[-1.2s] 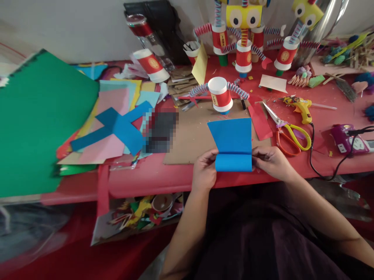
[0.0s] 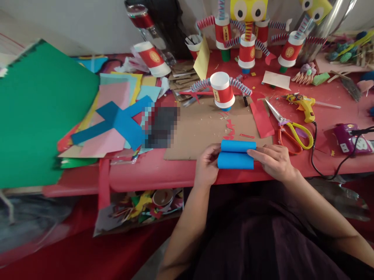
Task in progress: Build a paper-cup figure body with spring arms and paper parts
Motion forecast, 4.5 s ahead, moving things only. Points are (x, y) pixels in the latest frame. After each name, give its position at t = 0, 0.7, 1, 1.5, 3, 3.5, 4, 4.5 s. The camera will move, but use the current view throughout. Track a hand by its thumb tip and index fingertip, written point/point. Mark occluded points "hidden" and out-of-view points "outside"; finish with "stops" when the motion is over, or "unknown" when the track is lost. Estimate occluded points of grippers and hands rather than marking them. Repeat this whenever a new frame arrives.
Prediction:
large blue paper sheet: (237, 155) (231, 157) (232, 159) (234, 160) (224, 158) (224, 164) (222, 161) (226, 158)
left hand: (231, 156)/(224, 151) (225, 156)/(218, 155) (224, 158)/(219, 157) (227, 159)/(220, 159) (218, 155)/(213, 156) unknown
right hand: (258, 154)/(246, 154) (252, 161)/(246, 155) (253, 156)/(245, 160) (256, 153)/(246, 162) (249, 164)/(246, 159) (248, 168)/(246, 163) (250, 166)/(247, 162) (253, 159)/(251, 160)

